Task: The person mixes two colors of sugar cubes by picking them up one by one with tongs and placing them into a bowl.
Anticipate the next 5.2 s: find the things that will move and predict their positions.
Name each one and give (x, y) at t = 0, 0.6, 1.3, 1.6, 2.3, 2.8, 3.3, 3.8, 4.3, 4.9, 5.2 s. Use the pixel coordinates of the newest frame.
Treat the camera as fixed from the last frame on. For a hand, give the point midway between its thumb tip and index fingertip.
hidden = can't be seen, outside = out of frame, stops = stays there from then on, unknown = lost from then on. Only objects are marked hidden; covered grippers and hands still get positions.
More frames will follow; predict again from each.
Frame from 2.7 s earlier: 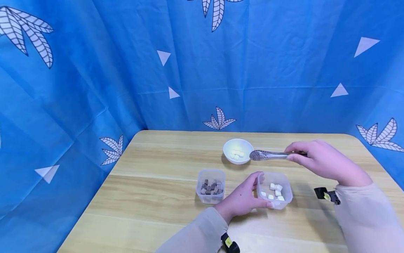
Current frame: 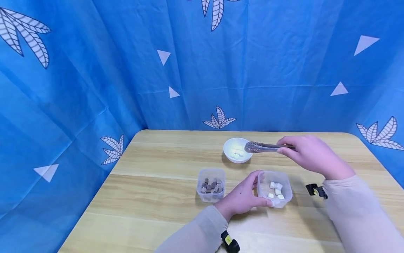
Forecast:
metal tongs: (266, 148) (264, 147) (288, 173) (286, 184) (283, 183) (287, 166) (273, 147) (262, 145) (273, 155) (289, 178) (284, 181)
right hand: (276, 150) (272, 149) (298, 173) (294, 186) (292, 186) (302, 170) (284, 150) (268, 149) (280, 157) (295, 181) (290, 184)

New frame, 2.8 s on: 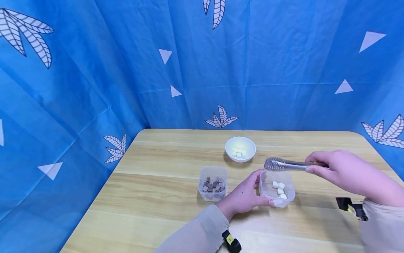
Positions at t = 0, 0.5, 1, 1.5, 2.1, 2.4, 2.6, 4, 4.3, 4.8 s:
metal tongs: (290, 165) (275, 146) (264, 144) (275, 154) (291, 178) (287, 181) (284, 175) (283, 182) stops
right hand: (304, 170) (286, 149) (271, 148) (283, 157) (298, 181) (293, 184) (291, 180) (289, 184) (290, 185) (293, 183)

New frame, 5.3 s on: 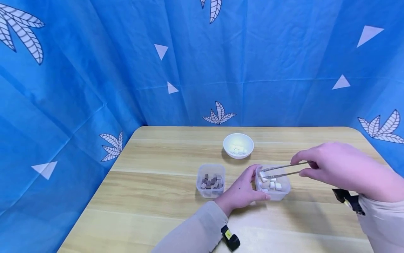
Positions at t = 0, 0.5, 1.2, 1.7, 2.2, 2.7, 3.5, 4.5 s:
metal tongs: (284, 170) (266, 145) (264, 145) (283, 163) (279, 177) (278, 178) (274, 141) (274, 142)
white sugar cube: (263, 174) (245, 147) hidden hidden hidden hidden hidden hidden
right hand: (294, 172) (276, 147) (270, 147) (293, 163) (283, 177) (282, 177) (283, 144) (281, 145)

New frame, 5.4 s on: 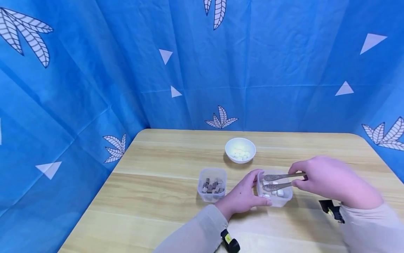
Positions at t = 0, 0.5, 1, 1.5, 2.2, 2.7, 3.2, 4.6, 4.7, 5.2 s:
metal tongs: (283, 181) (279, 181) (287, 178) (278, 152) (264, 144) (264, 143) (290, 165) (284, 178) (285, 175) (273, 152)
white sugar cube: (274, 192) (274, 192) (274, 192) (274, 192) (274, 192) (274, 192) (274, 192) (269, 180) hidden hidden
right hand: (288, 181) (284, 182) (296, 178) (287, 154) (270, 146) (272, 146) (300, 167) (291, 180) (294, 177) (281, 154)

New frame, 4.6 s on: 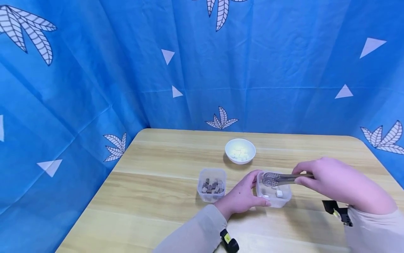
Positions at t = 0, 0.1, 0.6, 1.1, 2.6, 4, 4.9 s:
metal tongs: (284, 179) (285, 176) (273, 153) (262, 144) (289, 178) (285, 183) (265, 148)
white sugar cube: (274, 186) (274, 186) (274, 186) (274, 186) hidden (272, 183) (250, 148)
right hand: (291, 181) (293, 178) (281, 155) (268, 146) (297, 180) (290, 185) (272, 150)

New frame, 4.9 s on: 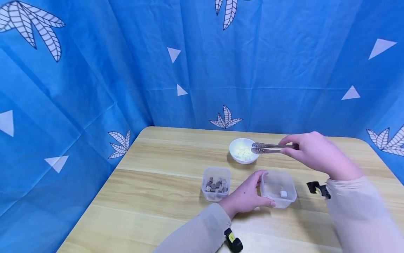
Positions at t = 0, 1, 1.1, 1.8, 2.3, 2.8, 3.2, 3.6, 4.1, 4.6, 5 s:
metal tongs: (271, 148) (288, 166) (290, 171) (286, 186) (286, 185) (288, 184) (291, 169) (278, 149) (272, 145) (274, 146) (290, 166)
right hand: (278, 150) (294, 166) (297, 172) (295, 187) (292, 186) (295, 185) (303, 170) (286, 151) (279, 146) (281, 147) (300, 167)

